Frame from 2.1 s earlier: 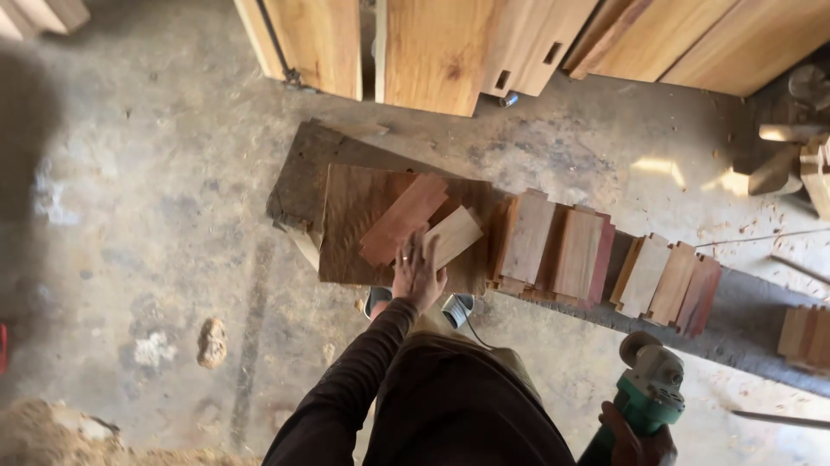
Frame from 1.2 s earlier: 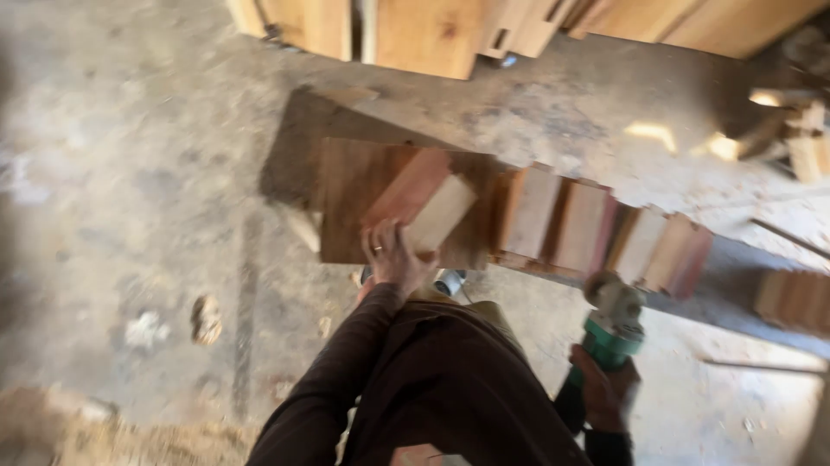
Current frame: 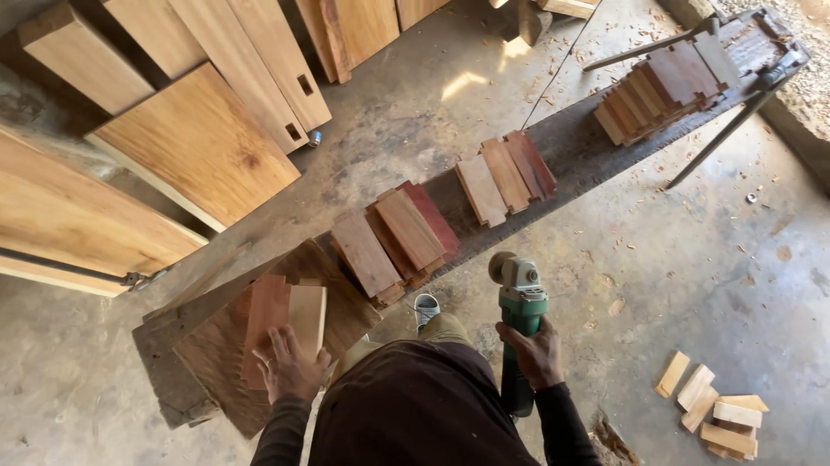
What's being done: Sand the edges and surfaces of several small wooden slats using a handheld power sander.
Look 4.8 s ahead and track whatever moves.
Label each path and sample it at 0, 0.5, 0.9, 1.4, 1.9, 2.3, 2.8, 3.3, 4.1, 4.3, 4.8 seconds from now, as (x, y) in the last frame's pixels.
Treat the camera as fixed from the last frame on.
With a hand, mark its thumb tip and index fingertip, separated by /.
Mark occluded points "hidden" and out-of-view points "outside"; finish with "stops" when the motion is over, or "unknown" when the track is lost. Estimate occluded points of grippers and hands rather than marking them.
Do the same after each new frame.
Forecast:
green handheld power sander: (523, 317) (532, 308) (534, 311) (474, 333) (347, 356) (324, 365) (317, 347) (307, 340) (311, 330) (335, 319) (325, 344)
reddish wooden slat: (266, 330) (266, 330) (266, 330) (297, 337) (303, 325) stops
pale wooden slat: (306, 322) (344, 273) (376, 235) stops
left hand: (324, 350)/(281, 325) (355, 290)/(334, 286) (371, 287)/(320, 282) (279, 402)/(237, 380) (255, 401)/(222, 385) (254, 402)/(225, 383) stops
right hand: (501, 326)/(512, 316) (512, 317)/(519, 306) (515, 327)/(521, 313) (460, 359)/(467, 331) (336, 379)/(346, 348) (315, 390)/(325, 358) (310, 375)/(319, 346) (299, 366)/(310, 339) (301, 355)/(313, 327) (322, 343)/(338, 320) (313, 368)/(327, 340)

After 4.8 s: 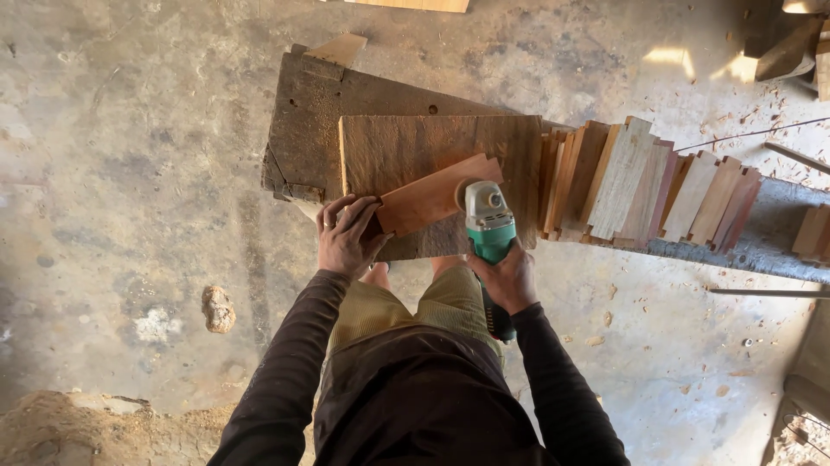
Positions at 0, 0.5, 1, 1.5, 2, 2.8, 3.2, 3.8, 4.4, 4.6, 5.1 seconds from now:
green handheld power sander: (492, 242) (509, 249) (455, 266) (512, 228) (453, 241) (530, 243) (515, 282) (494, 280) (484, 278) (495, 269) (471, 260)
reddish wooden slat: (436, 197) (437, 197) (438, 195) (435, 199) (431, 199) (402, 179) (391, 185) (422, 236) stops
left hand: (388, 237)/(378, 203) (389, 237)/(379, 203) (386, 238)/(378, 204) (387, 239)/(377, 204) (383, 239)/(376, 203) (393, 246)/(366, 223) (369, 201)/(411, 167) (395, 274)/(381, 224) stops
right hand: (470, 256)/(490, 239) (485, 263)/(503, 247) (437, 275)/(456, 255) (488, 240)/(505, 226) (435, 259)/(455, 236) (505, 253)/(521, 242) (493, 292)/(511, 278) (472, 295)/(492, 275) (469, 290)/(488, 271) (473, 281)/(493, 264) (456, 271)/(476, 255)

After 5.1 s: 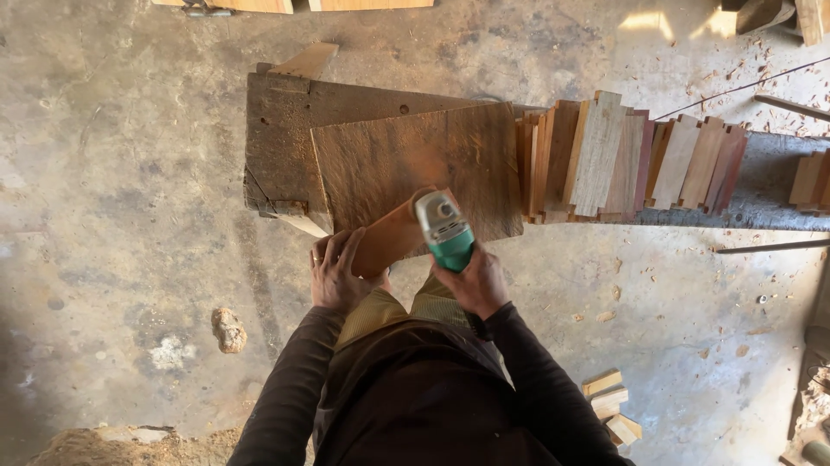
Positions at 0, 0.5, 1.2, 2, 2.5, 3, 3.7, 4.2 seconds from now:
green handheld power sander: (453, 251) (447, 262) (443, 264) (468, 286) (422, 299) (446, 283) (510, 244) (438, 278)
reddish wooden slat: (398, 234) (399, 228) (392, 223) (405, 213) (415, 215) stops
left hand: (381, 269)/(362, 228) (381, 268)/(360, 226) (363, 263)/(358, 218) (379, 241)/(374, 225) (382, 250)/(385, 220) stops
right hand: (438, 264)/(458, 245) (435, 275)/(453, 253) (437, 287)/(459, 252) (449, 306)/(464, 272) (408, 321)/(420, 285) (428, 306)/(444, 274) (485, 264)/(503, 241) (425, 299)/(437, 267)

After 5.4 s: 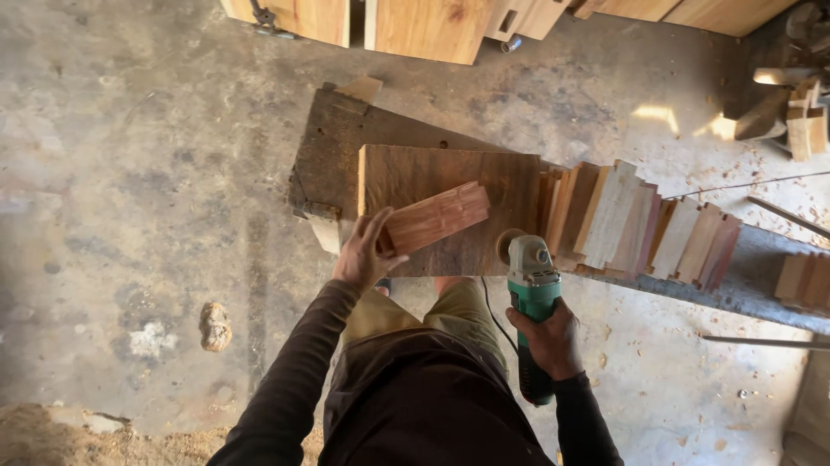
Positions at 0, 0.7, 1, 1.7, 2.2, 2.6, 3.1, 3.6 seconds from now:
green handheld power sander: (534, 302) (518, 305) (506, 307) (454, 302) (496, 301) (473, 300) (504, 299) (531, 301)
reddish wooden slat: (433, 219) (446, 212) (448, 217) (461, 245) (442, 245) (460, 243) stops
left hand: (405, 260)/(388, 209) (416, 242)/(401, 227) (414, 243)/(402, 229) (411, 251)/(419, 233) (407, 250)/(404, 234) (417, 249)/(418, 235) (421, 254)/(421, 235) (422, 255)/(421, 235)
right hand: (511, 311)/(527, 296) (494, 320)/(512, 302) (485, 323)/(504, 301) (440, 319)/(456, 288) (479, 318)/(499, 296) (460, 319)/(482, 290) (487, 317)/(503, 298) (511, 311)/(529, 296)

